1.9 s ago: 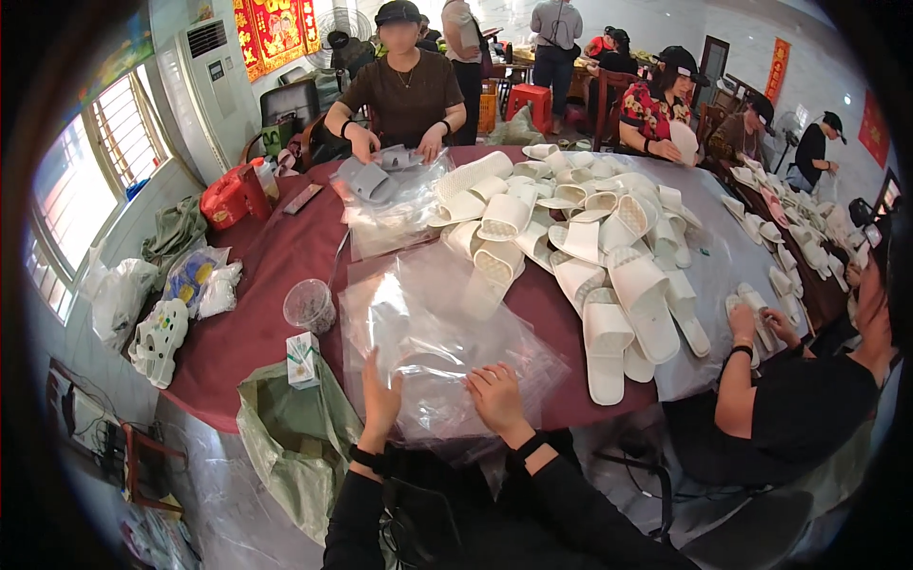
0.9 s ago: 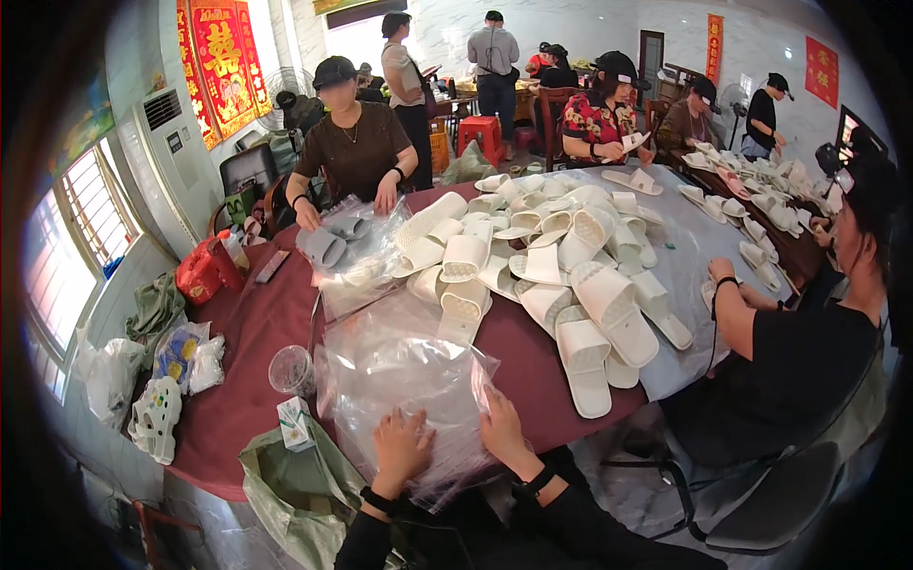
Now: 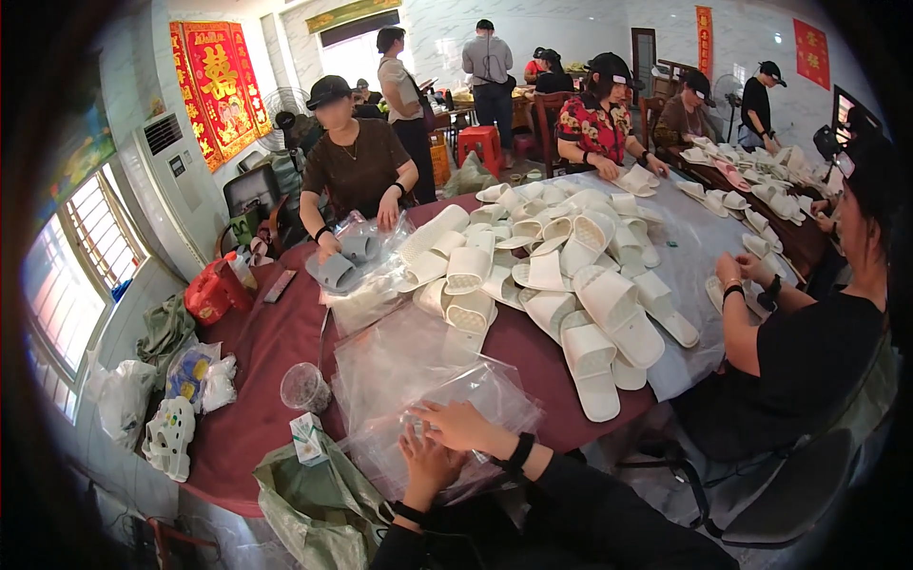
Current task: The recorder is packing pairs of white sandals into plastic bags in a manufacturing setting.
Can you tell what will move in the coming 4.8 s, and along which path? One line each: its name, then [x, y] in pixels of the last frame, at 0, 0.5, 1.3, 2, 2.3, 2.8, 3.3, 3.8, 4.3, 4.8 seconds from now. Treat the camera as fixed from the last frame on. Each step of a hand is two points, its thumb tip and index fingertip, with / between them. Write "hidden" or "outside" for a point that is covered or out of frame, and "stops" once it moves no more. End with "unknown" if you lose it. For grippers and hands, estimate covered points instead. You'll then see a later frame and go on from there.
left hand: [464, 452]/[447, 426] [463, 451]/[448, 428] [467, 452]/[454, 432] [466, 453]/[454, 432] [466, 455]/[450, 435] [462, 450]/[442, 426] [467, 450]/[455, 426] [466, 450]/[449, 426] [433, 442]/[433, 414] [423, 432]/[406, 404]
right hand: [428, 435]/[413, 411] [413, 404]/[412, 378] [429, 436]/[425, 418] [419, 404]/[400, 381] [412, 431]/[398, 415] [435, 437]/[423, 421] [418, 392]/[405, 359] [414, 400]/[400, 371] [439, 419]/[427, 387] [443, 427]/[422, 394]

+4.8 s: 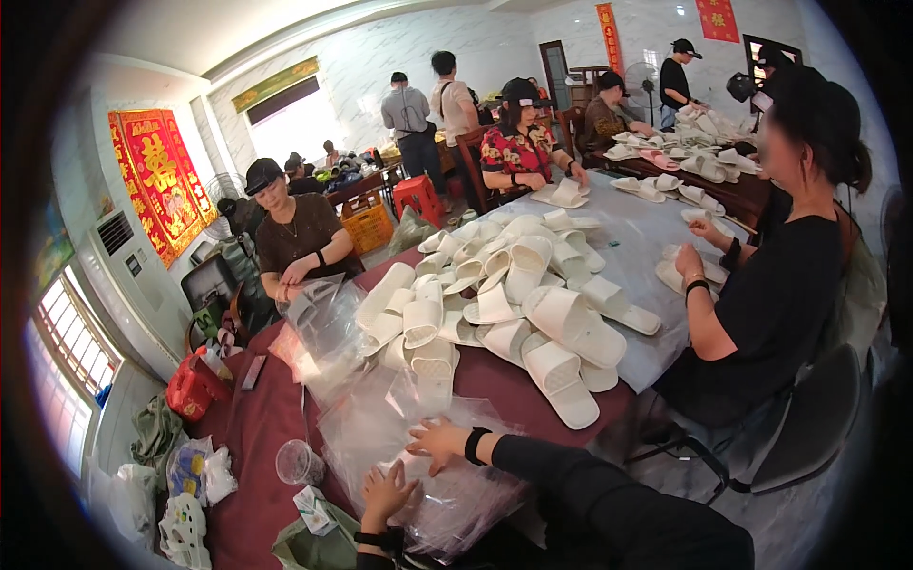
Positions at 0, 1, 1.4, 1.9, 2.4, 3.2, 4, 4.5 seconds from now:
white sandal: [559, 380] [558, 380] [558, 381] [558, 377] [550, 371] [530, 385] [441, 313] [424, 435]
white sandal: [573, 325] [573, 325] [573, 325] [573, 325] [564, 316] [558, 340] [470, 333] [470, 443]
left hand: [419, 483]/[397, 460] [436, 491]/[407, 460] stops
right hand: [436, 474]/[409, 448] [577, 396]/[579, 372] [574, 377]/[584, 359] [574, 357]/[576, 336] [558, 345]/[555, 337] [560, 363]/[554, 353] [463, 302]/[459, 290] [454, 424]/[453, 404]

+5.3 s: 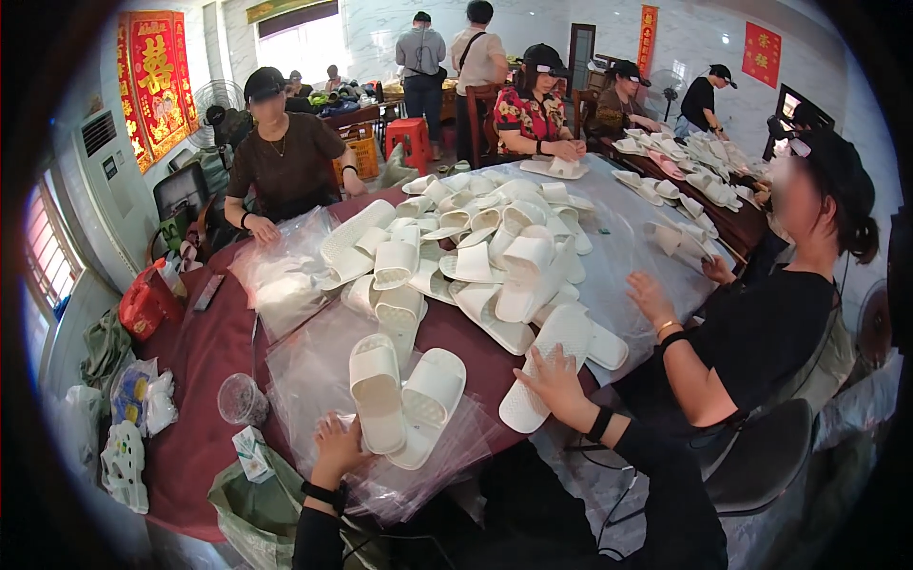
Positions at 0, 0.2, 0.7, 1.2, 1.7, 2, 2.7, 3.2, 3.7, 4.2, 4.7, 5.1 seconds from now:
white sandal: [546, 368] [532, 354] [526, 382] [478, 273] [453, 278] [445, 293] stops
white sandal: [599, 342] [599, 342] [503, 265] [565, 163] [496, 235] stops
left hand: [381, 456]/[358, 414] [381, 457]/[359, 415] [382, 457]/[363, 414] [384, 459]/[363, 415] [382, 458]/[360, 413] [357, 434]/[342, 407] [466, 473]/[456, 437] [465, 487]/[486, 470] [480, 494]/[472, 497] [451, 469]/[445, 480] [452, 469]/[448, 479] [484, 496]/[485, 483]
right hand: [540, 386]/[520, 370] [538, 365]/[524, 350] [506, 284]/[507, 270] [568, 162]/[569, 158] [494, 245]/[502, 240] [446, 339]/[443, 313] [333, 406]/[325, 395] outside outside outside outside outside

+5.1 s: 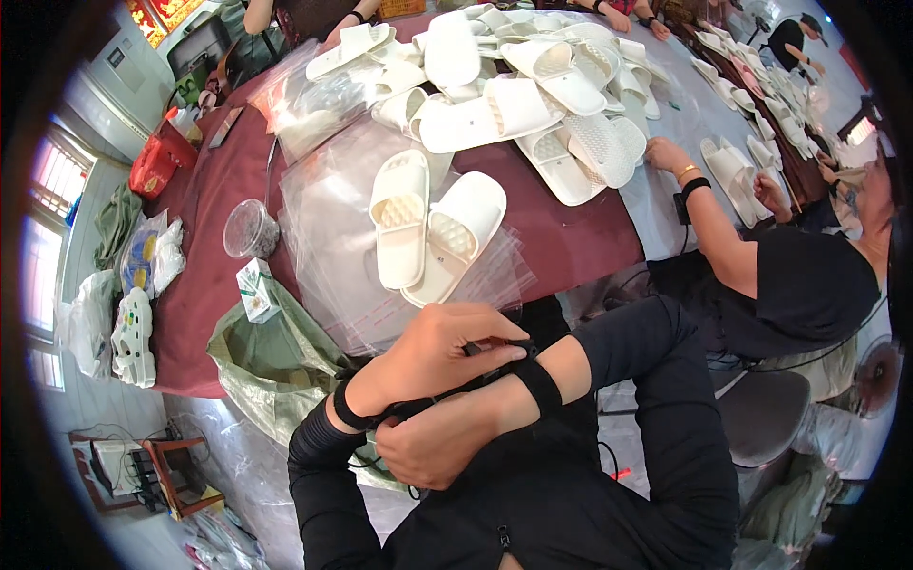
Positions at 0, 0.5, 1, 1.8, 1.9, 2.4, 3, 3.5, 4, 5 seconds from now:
left hand: [514, 355]/[520, 338] [507, 372]/[532, 360] [315, 175]/[358, 147] [234, 180]/[247, 174] [222, 174]/[226, 167] [134, 237]/[122, 266] [182, 187]/[155, 228] [257, 165]/[258, 153] [408, 164]/[458, 175] [383, 284]/[360, 260]
right hand: [416, 465]/[402, 448] [421, 470]/[410, 453] [404, 318]/[385, 299] [405, 337]/[400, 325] [409, 349]/[404, 337] [417, 364]/[404, 348] [383, 334]/[369, 329] [405, 350]/[372, 321] [528, 149]/[504, 128] [392, 249]/[401, 213]

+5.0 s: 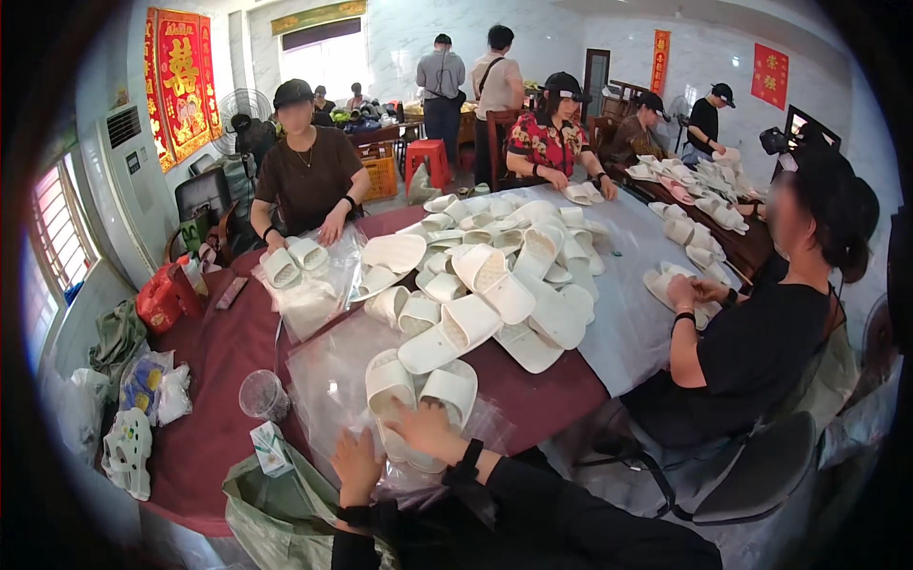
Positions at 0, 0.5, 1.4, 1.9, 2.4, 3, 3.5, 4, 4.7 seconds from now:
white sandal: [391, 399] [425, 396] [490, 405] [440, 432] [404, 409] [482, 358] [486, 406] [484, 464] [487, 489]
white sandal: [445, 402] [477, 385] [533, 390] [464, 407] [423, 390] [475, 382] [519, 374] [511, 423] [507, 440]
left hand: [384, 452]/[362, 431] [397, 457]/[347, 426] [409, 459]/[390, 431] [404, 459]/[398, 432] [406, 460]/[399, 437] unknown
right hand: [391, 422]/[396, 393] [433, 390]/[443, 370] [499, 402]/[501, 387] [463, 432]/[453, 414] [410, 396]/[404, 380] [489, 356]/[489, 340] [511, 399]/[503, 389] [512, 470]/[498, 447] [521, 498]/[508, 477]

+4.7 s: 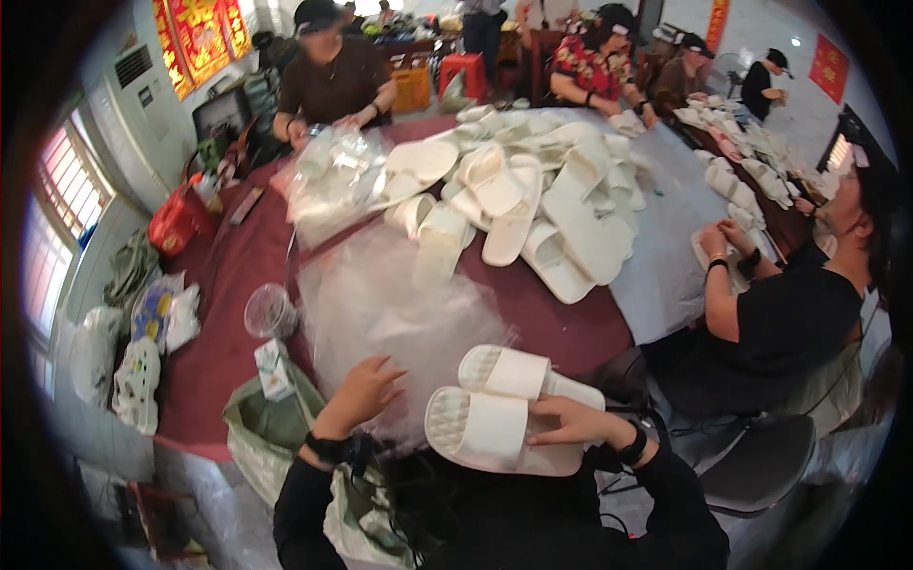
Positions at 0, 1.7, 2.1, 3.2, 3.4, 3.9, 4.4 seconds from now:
white sandal: [496, 432] [470, 418] [450, 401] [448, 355] [449, 343] [434, 348] [428, 339]
white sandal: [525, 379] [518, 377] [501, 365] [504, 344] [505, 341] [489, 345] [481, 348]
clear plastic bag: [399, 328] [414, 324] [414, 322] [442, 314] [458, 324] [445, 326] [448, 325]
left hand: [400, 390]/[404, 369] [435, 366]/[439, 352] [450, 376]/[460, 360] [442, 400]/[418, 356] [428, 392]/[421, 365] [413, 386]/[426, 374] [403, 384]/[419, 368]
right hand: [531, 445]/[520, 419] [484, 432]/[487, 413] [465, 419]/[467, 394] [453, 370]/[469, 353] [450, 362]/[464, 345] [457, 387]/[461, 349] [481, 410]/[478, 370]

